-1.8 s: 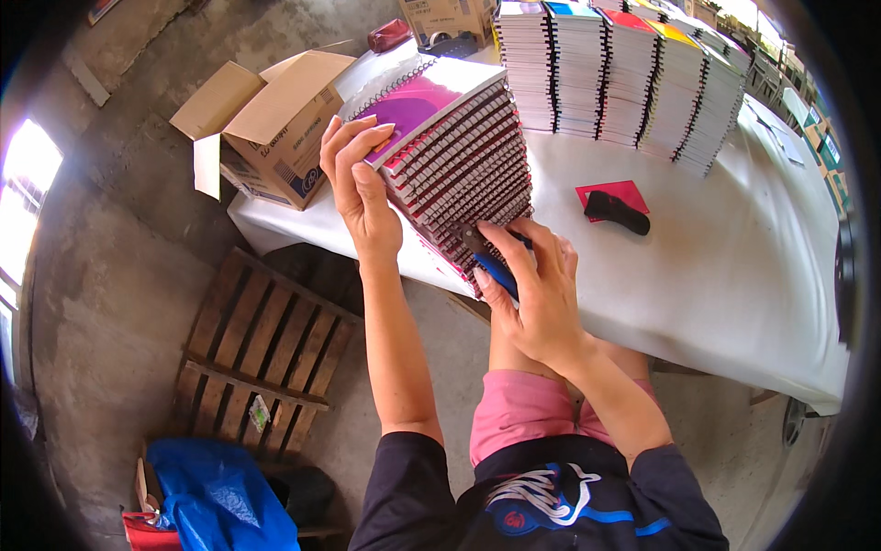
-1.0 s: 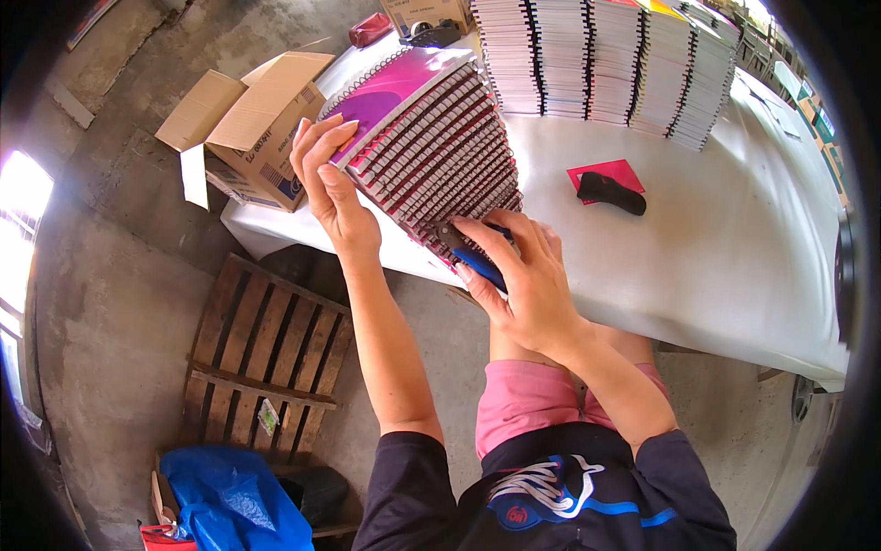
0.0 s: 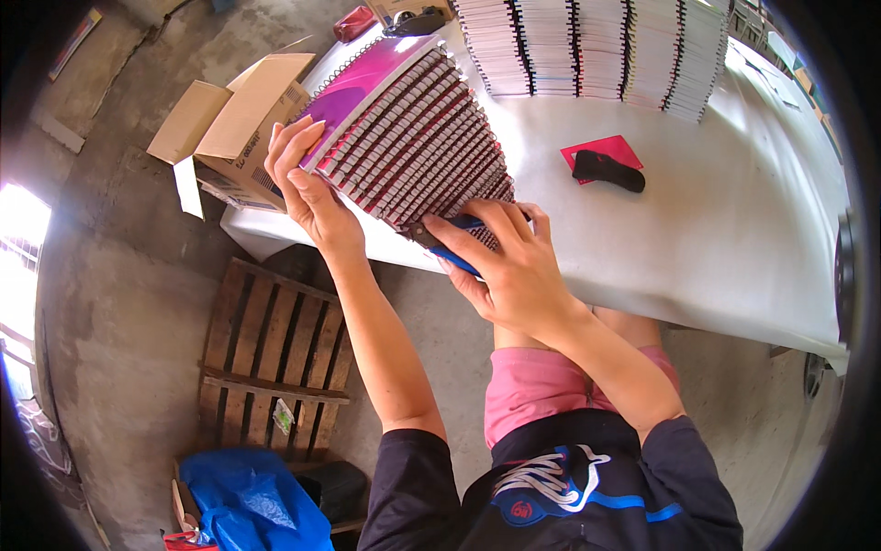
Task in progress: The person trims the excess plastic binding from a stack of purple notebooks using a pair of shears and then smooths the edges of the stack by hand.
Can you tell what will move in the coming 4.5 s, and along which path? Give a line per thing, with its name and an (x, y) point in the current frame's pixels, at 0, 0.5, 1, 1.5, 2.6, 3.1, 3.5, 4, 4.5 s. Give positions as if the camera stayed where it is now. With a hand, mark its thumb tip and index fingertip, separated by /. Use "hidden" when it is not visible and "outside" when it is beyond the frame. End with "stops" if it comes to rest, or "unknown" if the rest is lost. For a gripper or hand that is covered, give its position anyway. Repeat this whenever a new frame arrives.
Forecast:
blue-handled shears: (449, 242) (452, 247) (453, 254) (440, 275) (456, 271) (459, 254) (452, 278) (461, 256) (468, 260)
right hand: (454, 267)/(436, 226) (453, 267)/(434, 229) (447, 280)/(437, 239) (436, 285)/(428, 254) (452, 279)/(443, 243) (459, 271)/(448, 234) (451, 285)/(446, 253) (459, 272)/(454, 237) (464, 278)/(461, 243)

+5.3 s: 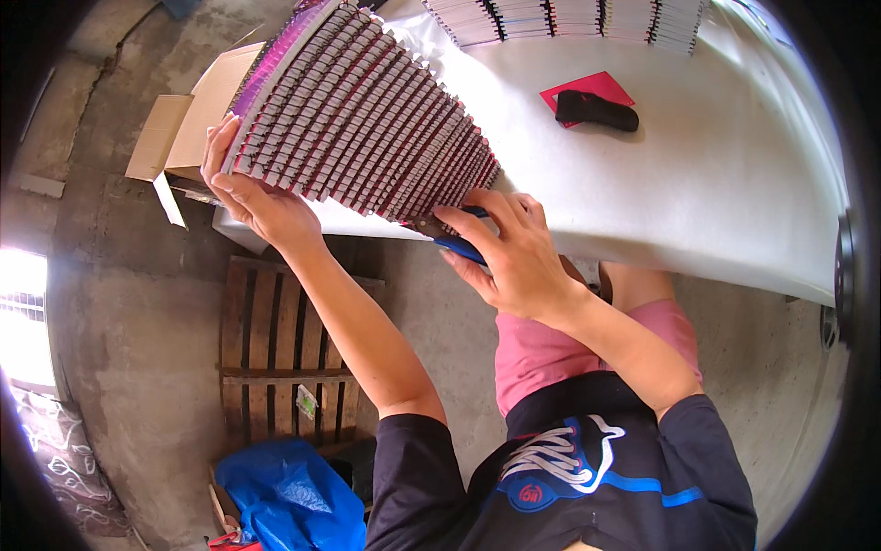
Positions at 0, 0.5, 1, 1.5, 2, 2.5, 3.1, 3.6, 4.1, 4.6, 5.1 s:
blue-handled shears: (453, 234) (446, 241) (452, 235) (463, 235) (462, 254) (460, 238) (478, 239) (470, 245) (470, 245) (475, 258) (476, 243)
right hand: (451, 253)/(445, 216) (439, 259)/(435, 234) (447, 256)/(444, 221) (460, 256)/(458, 218) (453, 248)/(450, 247) (461, 257)/(455, 223) (479, 255)/(470, 221) (464, 259)/(458, 233) (469, 264)/(464, 230) (468, 272)/(466, 239) (478, 261)/(469, 231)

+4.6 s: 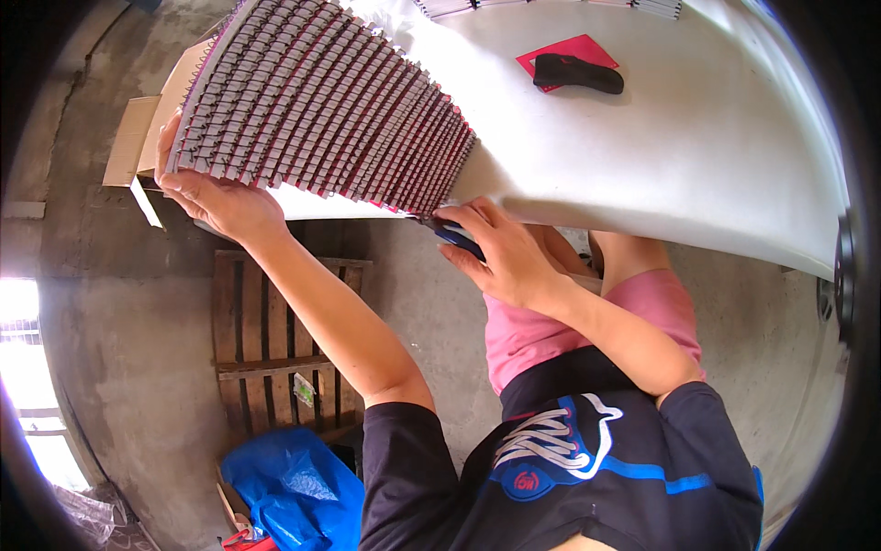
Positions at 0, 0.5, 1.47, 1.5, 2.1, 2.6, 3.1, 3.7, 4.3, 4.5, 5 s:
left hand: (154, 188)/(173, 124) (154, 187)/(174, 121) (153, 189)/(174, 124) (153, 188)/(174, 124) (155, 189)/(177, 121) (151, 188)/(173, 126) (152, 189)/(169, 123) (153, 187)/(171, 128) (152, 186)/(171, 126) (152, 184)/(172, 126) (155, 179)/(154, 142)
right hand: (447, 249)/(443, 214) (458, 236)/(446, 205) (461, 238)/(450, 212) (458, 238)/(448, 213) (467, 240)/(456, 205) (463, 242)/(454, 216) (466, 246)/(462, 217) (463, 246)/(456, 221) (468, 248)/(462, 219) (465, 247)/(460, 219) (455, 245)/(452, 224)

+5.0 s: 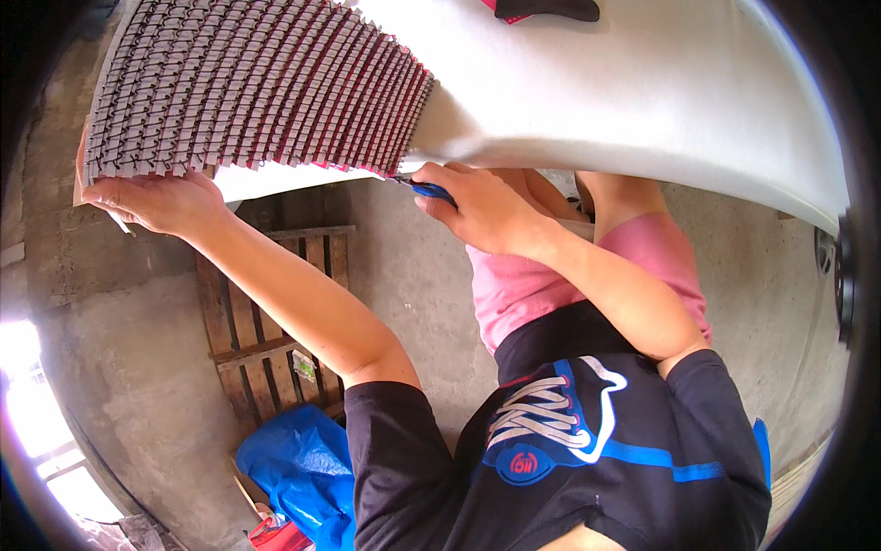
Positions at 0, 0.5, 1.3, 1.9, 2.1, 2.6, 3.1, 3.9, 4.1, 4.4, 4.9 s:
stack of purple spiral notebooks: (253, 85) (246, 88) (244, 88) (243, 83) (246, 74) (244, 79) (244, 79) (244, 79) (244, 79) (244, 79) (266, 66)
blue-handled shears: (429, 189) (435, 192) (439, 188) (441, 200) (451, 186) (638, 57) (646, 56) (641, 53) (639, 52) (646, 59) (646, 59)
left hand: (87, 200)/(92, 160) (84, 212)/(99, 145) (86, 210)/(100, 138) (87, 204)/(98, 138) (93, 203)/(105, 136) (123, 300)/(100, 266) (445, 192)/(466, 185) (443, 207)/(459, 201) (448, 217)/(463, 212) (352, 256)/(358, 256) (298, 107)/(330, 92)
right hand: (420, 202)/(416, 179) (438, 208)/(431, 177) (450, 205)/(433, 172) (432, 198)/(428, 193) (450, 203)/(442, 175) (613, 73)/(615, 36) (637, 88)/(638, 63) (649, 78)/(644, 63) (652, 79)/(648, 65) (577, 147)/(565, 112) (434, 97)/(421, 93)

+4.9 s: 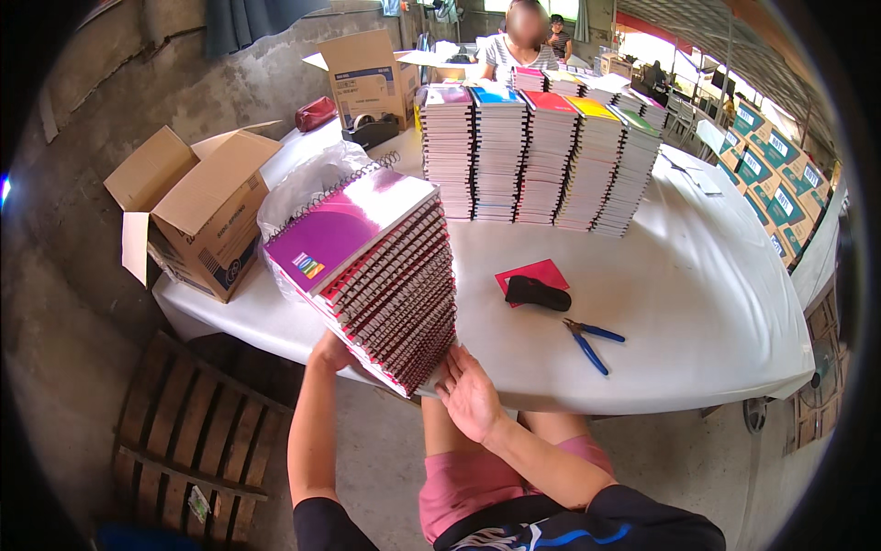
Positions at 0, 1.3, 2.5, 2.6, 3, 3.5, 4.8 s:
stack of purple spiral notebooks: (374, 275) (381, 277) (434, 277) (433, 271) (423, 266) (434, 273) (405, 278)
left hand: (350, 305)/(370, 303) (356, 328)/(384, 322) (390, 348)/(400, 308) (392, 351)/(398, 311) (394, 371)/(375, 351) (424, 387)/(403, 387) (326, 308)/(357, 290)
right hand: (463, 350)/(445, 340) (436, 289)/(398, 312) (445, 389)/(467, 350) (454, 384)/(470, 348) (474, 322)/(460, 306) (490, 314)/(473, 294) (490, 251)/(442, 249)

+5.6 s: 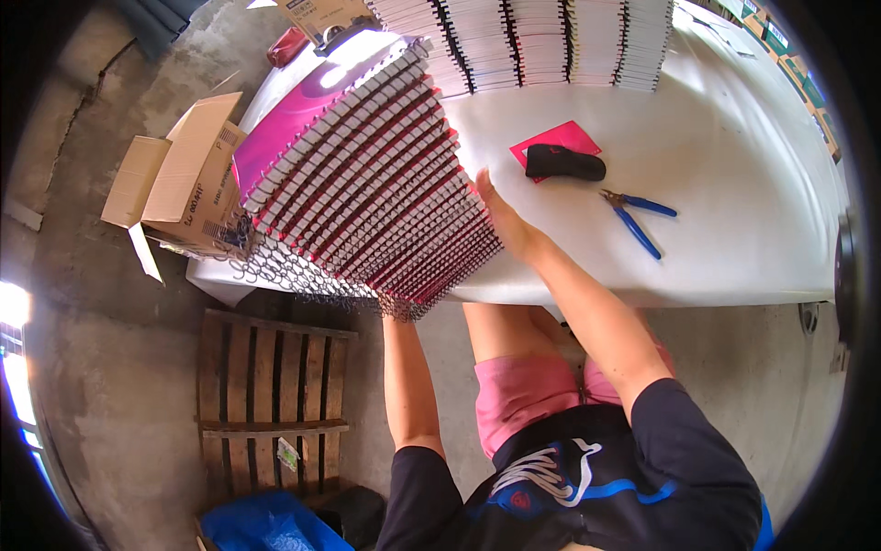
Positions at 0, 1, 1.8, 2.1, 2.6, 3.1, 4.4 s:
stack of purple spiral notebooks: (369, 182) (373, 181) (406, 170) (423, 157) (418, 169) (379, 180) (362, 180)
left hand: (354, 240)/(382, 216) (240, 224)/(223, 195) (262, 202)/(344, 139) (284, 217)/(353, 151) (293, 221)/(353, 166) (325, 240)/(387, 200) (296, 220)/(362, 184)
right hand: (489, 169)/(442, 165) (503, 87)/(433, 77) (413, 300)/(401, 228) (504, 91)/(464, 102) (482, 117)/(450, 136) (481, 144)/(430, 156) (454, 285)/(491, 182)

